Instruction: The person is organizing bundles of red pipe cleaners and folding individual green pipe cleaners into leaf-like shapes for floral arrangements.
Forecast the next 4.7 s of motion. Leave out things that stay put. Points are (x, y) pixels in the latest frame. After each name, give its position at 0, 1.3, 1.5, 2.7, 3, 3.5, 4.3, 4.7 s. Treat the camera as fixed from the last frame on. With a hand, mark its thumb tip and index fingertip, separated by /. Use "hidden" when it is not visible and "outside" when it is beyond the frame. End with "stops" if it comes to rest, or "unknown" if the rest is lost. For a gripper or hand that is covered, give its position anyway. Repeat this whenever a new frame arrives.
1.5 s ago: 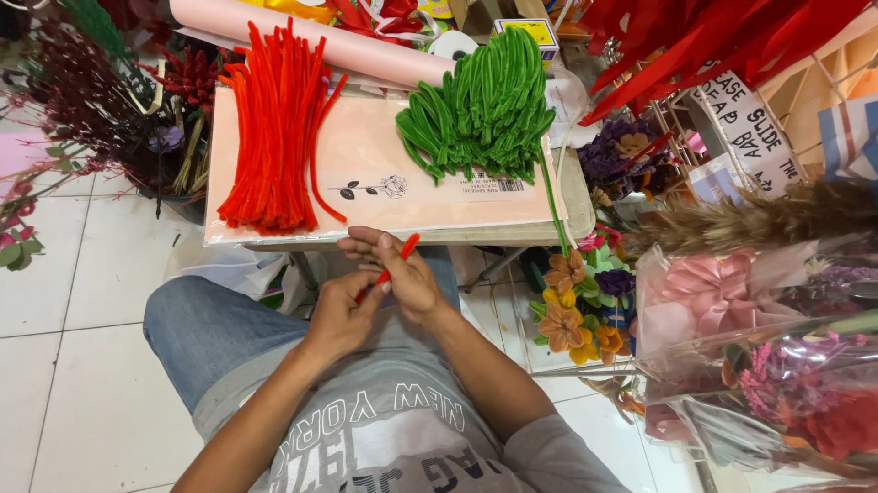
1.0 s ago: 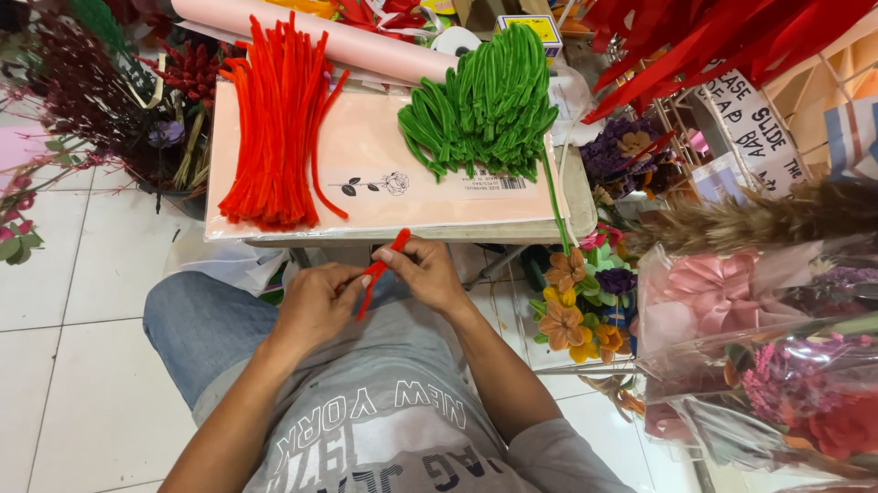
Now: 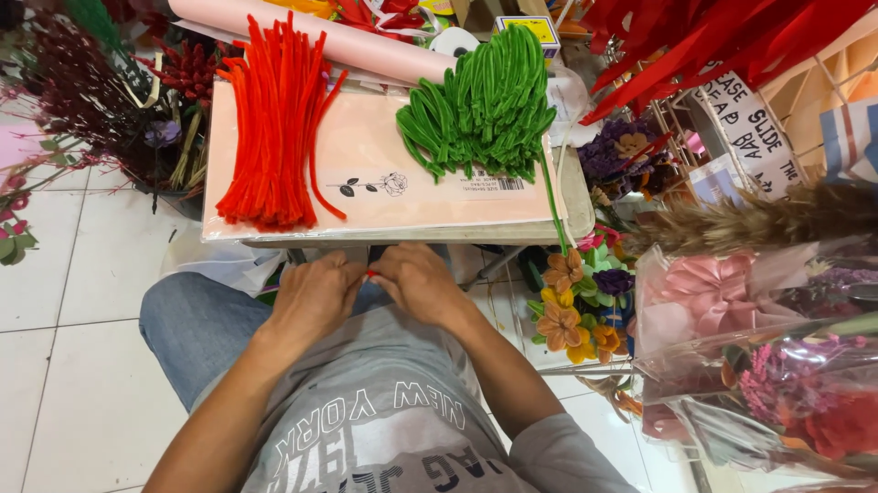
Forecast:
folded bunch of red pipe cleaners: (370, 273) (364, 273) (357, 268) (360, 276) (360, 275) (334, 278) (380, 305) (378, 308)
left hand: (358, 279)/(360, 279) (367, 265)/(370, 265) (360, 258)/(364, 258) (353, 272)/(354, 272) (350, 264)/(350, 267) (355, 267)/(357, 269) (373, 290)/(358, 313) (379, 297)/(356, 320)
right hand: (372, 279)/(370, 272) (369, 248)/(353, 243) (362, 258)/(350, 242) (378, 276)/(368, 286) (374, 281)/(373, 259) (364, 272)/(360, 274) (382, 309)/(387, 318) (382, 307)/(385, 330)

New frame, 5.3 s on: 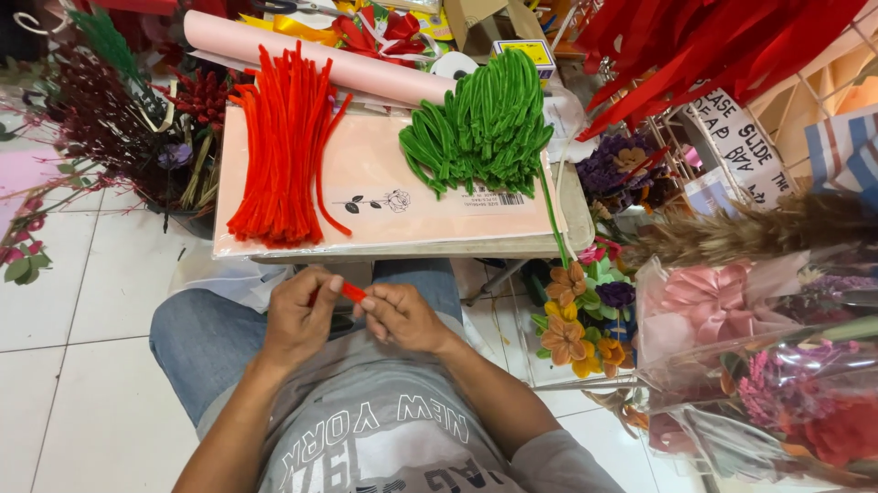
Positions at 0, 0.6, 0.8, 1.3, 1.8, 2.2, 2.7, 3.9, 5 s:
folded bunch of red pipe cleaners: (351, 292) (291, 289) (279, 293) (282, 285) (343, 276) (344, 278) (374, 260) (375, 300) (364, 321)
long red pipe cleaner: hidden hidden hidden (362, 112) (384, 230) (402, 228) (323, 246) (348, 273) (356, 306)
left hand: (340, 276)/(339, 299) (275, 262)/(283, 269) (267, 267)/(274, 271) (272, 267)/(281, 264) (342, 282)/(342, 269) (335, 274)/(338, 274) (368, 262)/(371, 260) (367, 299)/(381, 297) (345, 277)/(350, 276)
right hand: (364, 299)/(355, 317) (281, 156)/(295, 163) (289, 138)/(296, 142) (348, 151)/(347, 139) (351, 291)/(354, 281) (378, 276)/(374, 268) (378, 281)/(367, 287) (379, 277)/(374, 275) (373, 304)/(365, 303)

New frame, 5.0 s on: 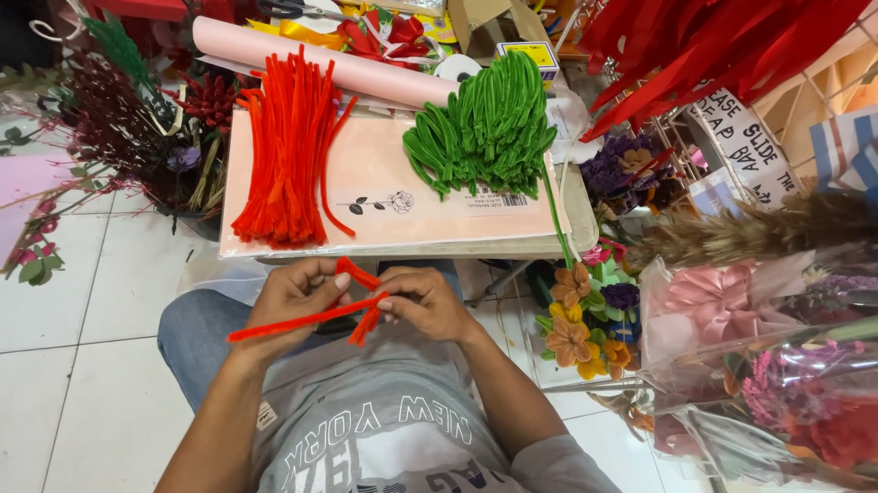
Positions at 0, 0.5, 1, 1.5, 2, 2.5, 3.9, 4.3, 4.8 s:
folded bunch of red pipe cleaners: (368, 319) (394, 282) (368, 295) (373, 293) (374, 300) (370, 311) (373, 325) (373, 330) (376, 333)
long red pipe cleaner: (359, 304) (387, 241) (354, 259) (357, 263) (358, 272) (359, 281) (394, 293) (394, 291) (394, 298)
left hand: (349, 276)/(354, 275) (310, 245)/(313, 237) (366, 279)/(355, 263) (362, 280)/(361, 287) (368, 290)/(367, 302) (362, 297)/(362, 305) (375, 319)/(371, 338) (376, 324)/(366, 347) (379, 329)/(368, 351)
right hand: (377, 302)/(368, 302) (413, 260)/(409, 265) (386, 273)/(380, 269) (385, 272)/(378, 270) (379, 282)/(375, 272) (374, 290)/(371, 283) (437, 239)/(416, 233) (407, 249)/(382, 244) (402, 249)/(380, 259)

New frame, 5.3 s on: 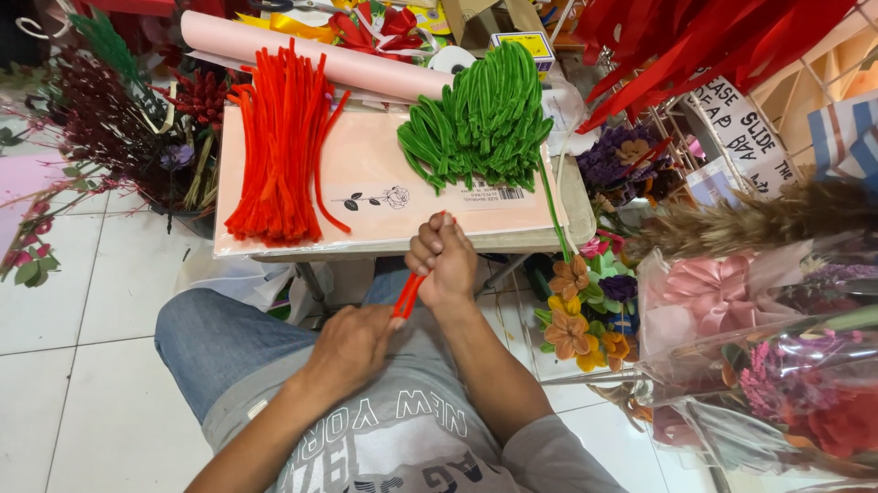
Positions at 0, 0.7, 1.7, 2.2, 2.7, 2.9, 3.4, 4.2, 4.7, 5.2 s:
folded bunch of red pipe cleaners: (376, 315) (379, 289) (379, 294) (375, 284) (356, 299) (371, 284) (355, 290) (333, 279) (321, 274) (366, 292)
long red pipe cleaner: (409, 293) (410, 248) (421, 251) (394, 238) (404, 259) (396, 240) (397, 257) (372, 249) (363, 231) (404, 232)
left hand: (396, 321)/(394, 329) (386, 286)/(377, 322) (384, 299)/(399, 291) (371, 290)/(374, 284) (366, 292)/(376, 290) (369, 288)/(377, 287) (371, 288)/(382, 283) (352, 268)/(353, 259) (341, 261)/(336, 254) (368, 275)/(374, 271)
right hand: (450, 214)/(436, 224) (383, 259)/(368, 270) (390, 266)/(369, 272) (378, 273)/(382, 277) (376, 286)/(377, 283) (376, 274)/(391, 298) (385, 280)/(379, 270) (432, 270)/(428, 264) (387, 284)/(379, 272) (382, 248)/(372, 260)

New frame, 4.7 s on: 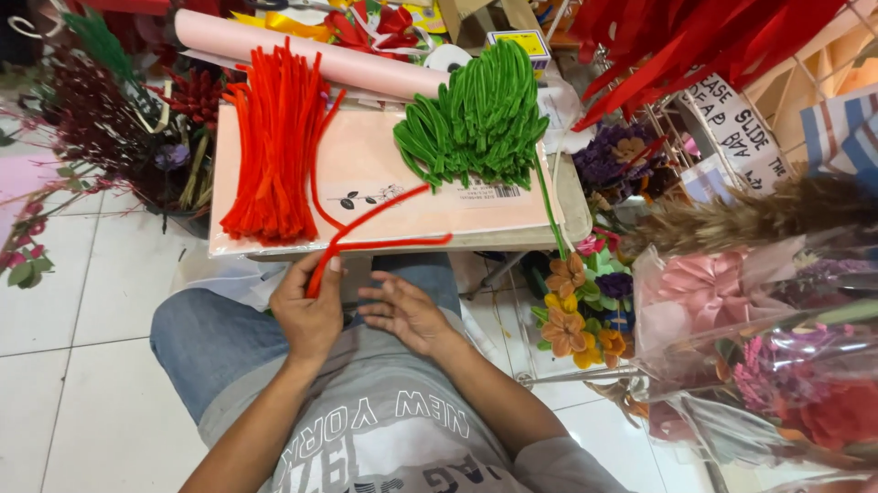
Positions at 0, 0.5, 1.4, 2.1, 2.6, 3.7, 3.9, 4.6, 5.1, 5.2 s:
folded bunch of red pipe cleaners: (318, 277) (363, 294) (376, 298) (370, 289) stops
long red pipe cleaner: (359, 233) (401, 234) (359, 228) (380, 231) (370, 230) (375, 227) (372, 227) (375, 230) (384, 228) (383, 224)
left hand: (338, 263)/(333, 256) (365, 277)/(371, 273) (366, 280)/(367, 268) (363, 296)/(366, 292) (369, 303)/(371, 296) (364, 285)/(371, 290) (357, 283)/(364, 289) (370, 292)/(371, 287) (362, 289)/(369, 293) (365, 292)/(372, 296)
right hand: (384, 286)/(376, 274) (379, 250)/(369, 262) (369, 280)/(365, 266) (375, 282)/(376, 271) (371, 286)/(373, 286) (371, 263)/(369, 267) (368, 273)/(367, 267) (363, 273)/(367, 265) (373, 254)/(373, 263) (369, 256)/(369, 262)

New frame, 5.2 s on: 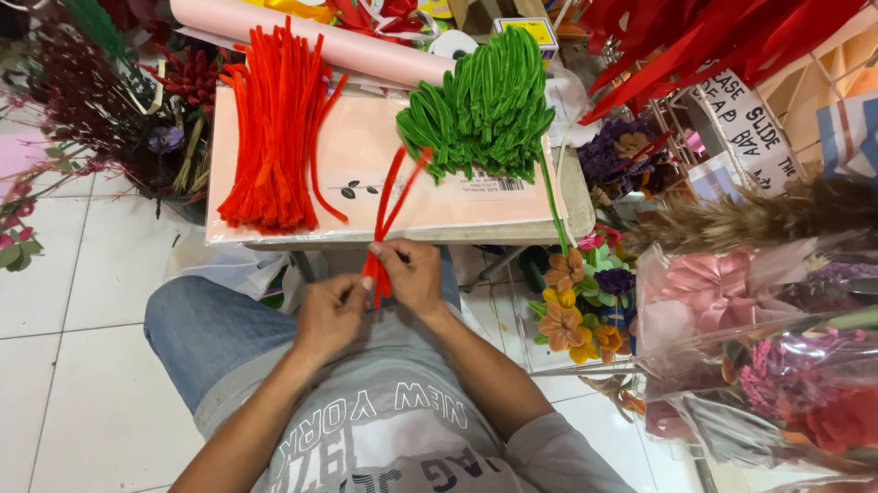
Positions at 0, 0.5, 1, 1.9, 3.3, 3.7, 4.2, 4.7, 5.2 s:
folded bunch of red pipe cleaners: (376, 274) (373, 269) (374, 267) (355, 262) (357, 279) (355, 280) (365, 278) (365, 280) (375, 280)
long red pipe cleaner: (386, 212) (392, 210) (383, 207) (369, 210) (353, 212) (378, 219) (349, 209) (345, 208) (388, 228)
left hand: (366, 281)/(373, 285) (360, 273)/(367, 276) (364, 278)/(370, 284) (348, 278)/(356, 279) (355, 257)/(355, 251) (357, 265)/(355, 258) (361, 259)/(355, 251) (364, 262)/(362, 246) (363, 278)/(349, 244)
right hand: (371, 244)/(370, 250) (371, 268)/(372, 258) (369, 267)/(372, 259) (367, 260)/(365, 254) (367, 270)/(366, 262) (371, 261)/(367, 267) (367, 269)/(365, 270) stops

